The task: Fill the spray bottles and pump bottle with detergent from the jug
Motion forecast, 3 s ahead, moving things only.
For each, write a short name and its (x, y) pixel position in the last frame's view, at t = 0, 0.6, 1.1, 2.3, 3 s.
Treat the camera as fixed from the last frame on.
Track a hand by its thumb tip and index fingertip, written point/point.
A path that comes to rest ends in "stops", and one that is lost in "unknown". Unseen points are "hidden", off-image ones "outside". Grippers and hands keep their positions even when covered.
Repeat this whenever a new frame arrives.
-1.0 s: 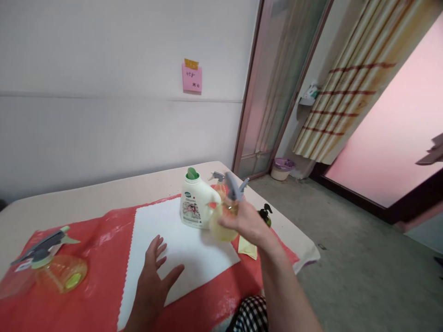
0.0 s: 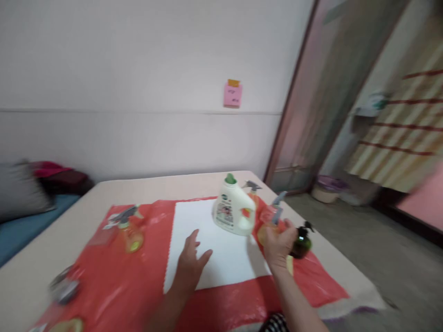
pale yellow-green spray bottle body: (132, 239) (132, 239) (150, 231) (218, 232) (208, 243)
grey and pale green spray head with tube: (125, 217) (125, 217) (142, 207) (146, 224) (188, 230)
left hand: (208, 248)/(198, 232) (135, 230)/(107, 230) (157, 226)/(142, 222) (153, 221)/(156, 224) (187, 242)/(189, 230)
right hand: (270, 221)/(282, 217) (212, 245)/(206, 236) (212, 246)/(205, 242) (216, 243)/(222, 222) (211, 243)/(215, 226)

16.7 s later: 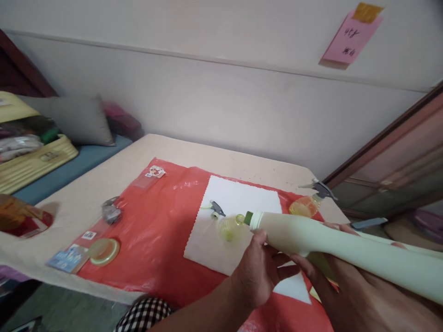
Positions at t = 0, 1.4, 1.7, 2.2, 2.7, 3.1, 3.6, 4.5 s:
white detergent jug with green spout: (343, 247) (340, 246) (338, 245) (338, 245) (336, 243) (336, 241) (333, 239) (331, 239)
left hand: (265, 228)/(291, 230) (265, 228)/(290, 230) (264, 226)/(288, 228) (265, 227)/(289, 228) (265, 226)/(288, 226) (265, 226)/(287, 225) (262, 225)/(284, 224) (262, 226)/(284, 222)
right hand: (317, 268)/(296, 234) (315, 266)/(302, 231) (311, 261)/(307, 226) (304, 262)/(305, 226) (302, 262)/(301, 225) (299, 261)/(300, 227) (300, 260)/(299, 224) (298, 257)/(297, 223)

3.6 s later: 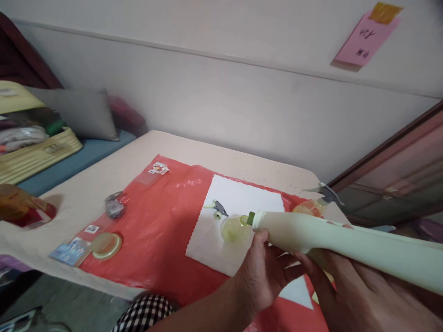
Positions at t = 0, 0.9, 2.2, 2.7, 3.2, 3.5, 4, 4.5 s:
white detergent jug with green spout: (346, 246) (344, 245) (337, 245) (334, 243) (328, 241) (325, 239) (328, 240) (341, 245)
right hand: (310, 265)/(310, 229) (309, 262)/(310, 227) (302, 259)/(307, 228) (291, 258)/(298, 225) (285, 252)/(296, 227) (282, 251)/(292, 229) (283, 254)/(291, 226) (294, 259)/(310, 227)

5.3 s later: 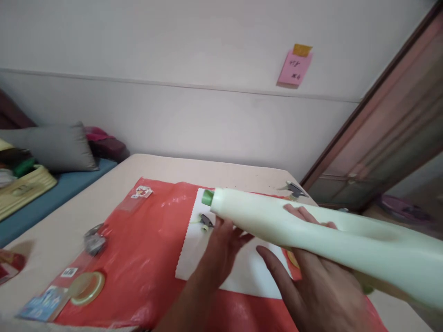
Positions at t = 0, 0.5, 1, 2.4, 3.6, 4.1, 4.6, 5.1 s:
pale yellow-green spray bottle body: (220, 239) (220, 239) (220, 239) (220, 239) (224, 238) (225, 238) (233, 238) (227, 232)
grey and pale green spray head with tube: (206, 222) (206, 222) (206, 222) (197, 203) (282, 219) (273, 219) (261, 223) (255, 224)
white detergent jug with green spout: (322, 235) (259, 204) hidden (259, 197) stops
left hand: (233, 215)/(238, 200) (218, 204)/(215, 191) (202, 202)/(200, 201) (202, 209)/(199, 206) (231, 254)/(222, 228) (231, 251)/(226, 232) (236, 254)/(231, 234) (224, 243)/(222, 221)
right hand: (269, 246)/(278, 212) (251, 219)/(264, 197) unknown

